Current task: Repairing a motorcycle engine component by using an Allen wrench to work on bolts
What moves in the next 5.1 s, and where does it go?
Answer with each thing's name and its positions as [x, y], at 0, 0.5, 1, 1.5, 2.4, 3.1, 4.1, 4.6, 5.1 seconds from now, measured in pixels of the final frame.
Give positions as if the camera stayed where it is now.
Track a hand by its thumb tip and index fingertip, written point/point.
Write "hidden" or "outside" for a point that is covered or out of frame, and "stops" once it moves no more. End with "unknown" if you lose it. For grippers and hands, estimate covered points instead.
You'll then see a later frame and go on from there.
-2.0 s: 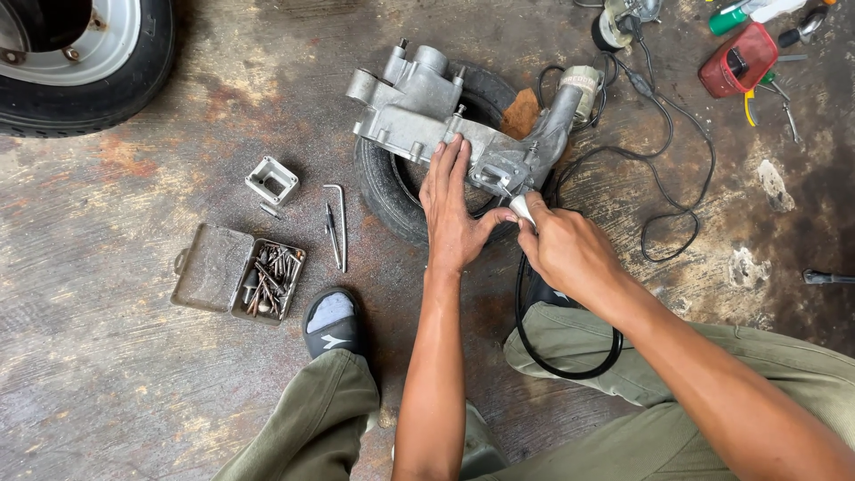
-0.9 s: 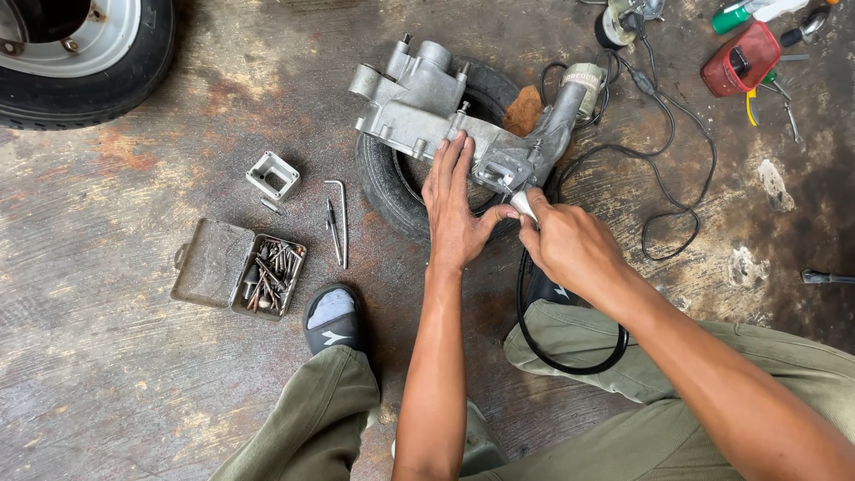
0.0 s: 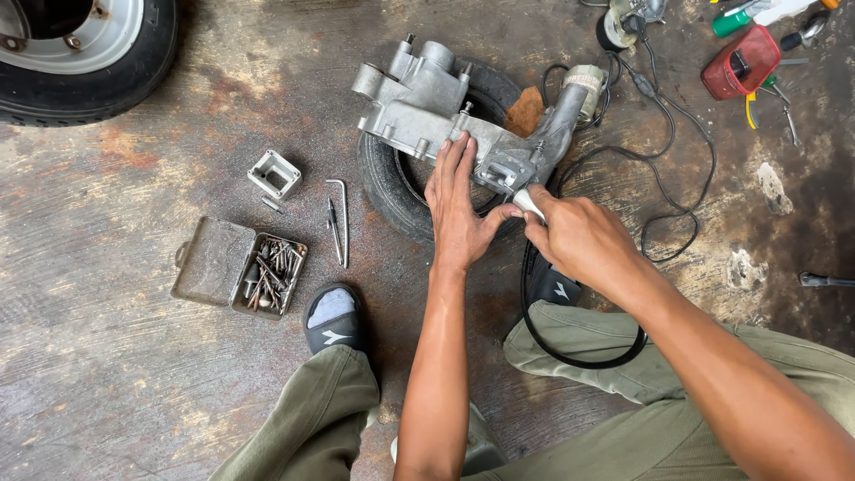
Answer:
aluminium engine crankcase: [460, 123] [460, 125] [465, 123] [483, 136] stops
silver rotary grinder handpiece with flexible shaft: [528, 203] [527, 202] [529, 201] [577, 194] [546, 231] [537, 227] stops
left hand: [531, 215]/[474, 139] [530, 214]/[475, 140] [531, 213]/[478, 141] [520, 215]/[469, 163] [468, 201]/[474, 172] stops
right hand: [536, 221]/[535, 203] [538, 221]/[535, 209] [539, 219]/[536, 197] [580, 211]/[570, 178] [560, 246]/[543, 229] [552, 244]/[551, 234] stops

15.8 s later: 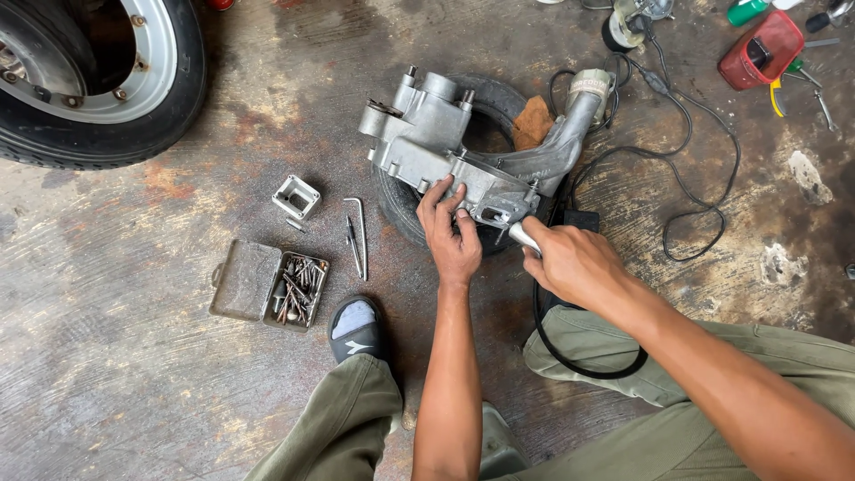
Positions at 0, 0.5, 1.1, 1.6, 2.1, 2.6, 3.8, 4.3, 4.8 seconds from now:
aluminium engine crankcase: [464, 155] [463, 160] [474, 173] [477, 172] [481, 171] [487, 176] [501, 174] stops
silver rotary grinder handpiece with flexible shaft: [524, 237] [537, 231] [536, 233] [562, 201] [561, 197] [568, 183] [542, 199] stops
left hand: [461, 209]/[467, 187] [460, 211]/[465, 190] [458, 213]/[464, 190] [455, 211]/[461, 188] [460, 205]/[467, 180] [458, 210]/[467, 185] [475, 199]/[469, 185] [476, 208]/[468, 182] [473, 206]/[467, 181]
right hand: [535, 251]/[537, 245] [547, 247]/[546, 235] [537, 248]/[537, 220] [556, 216]/[564, 194] [559, 210]/[564, 193] [564, 197]/[569, 178] [534, 204]/[535, 196] stops

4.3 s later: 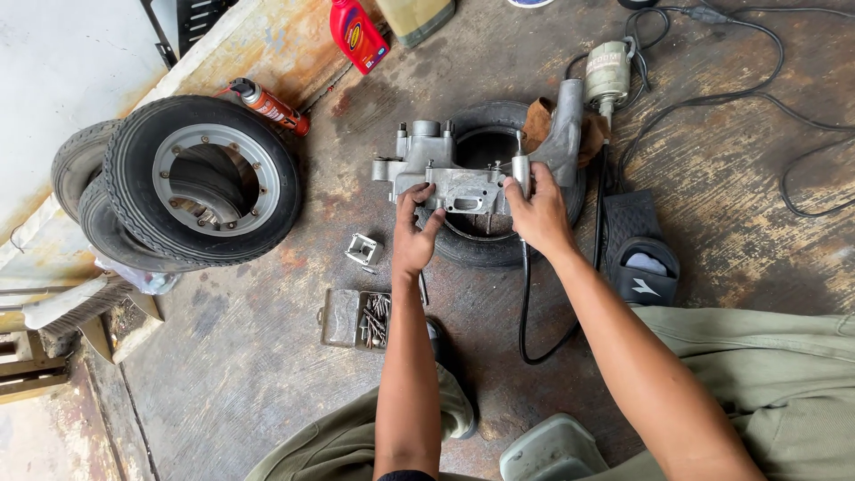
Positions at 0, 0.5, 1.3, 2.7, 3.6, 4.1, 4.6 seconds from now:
left hand: [444, 208]/[434, 190] [442, 207]/[433, 189] [443, 204]/[433, 190] [483, 215]/[436, 190] [472, 210]/[434, 192] [485, 197]/[437, 193] [449, 191]/[436, 196]

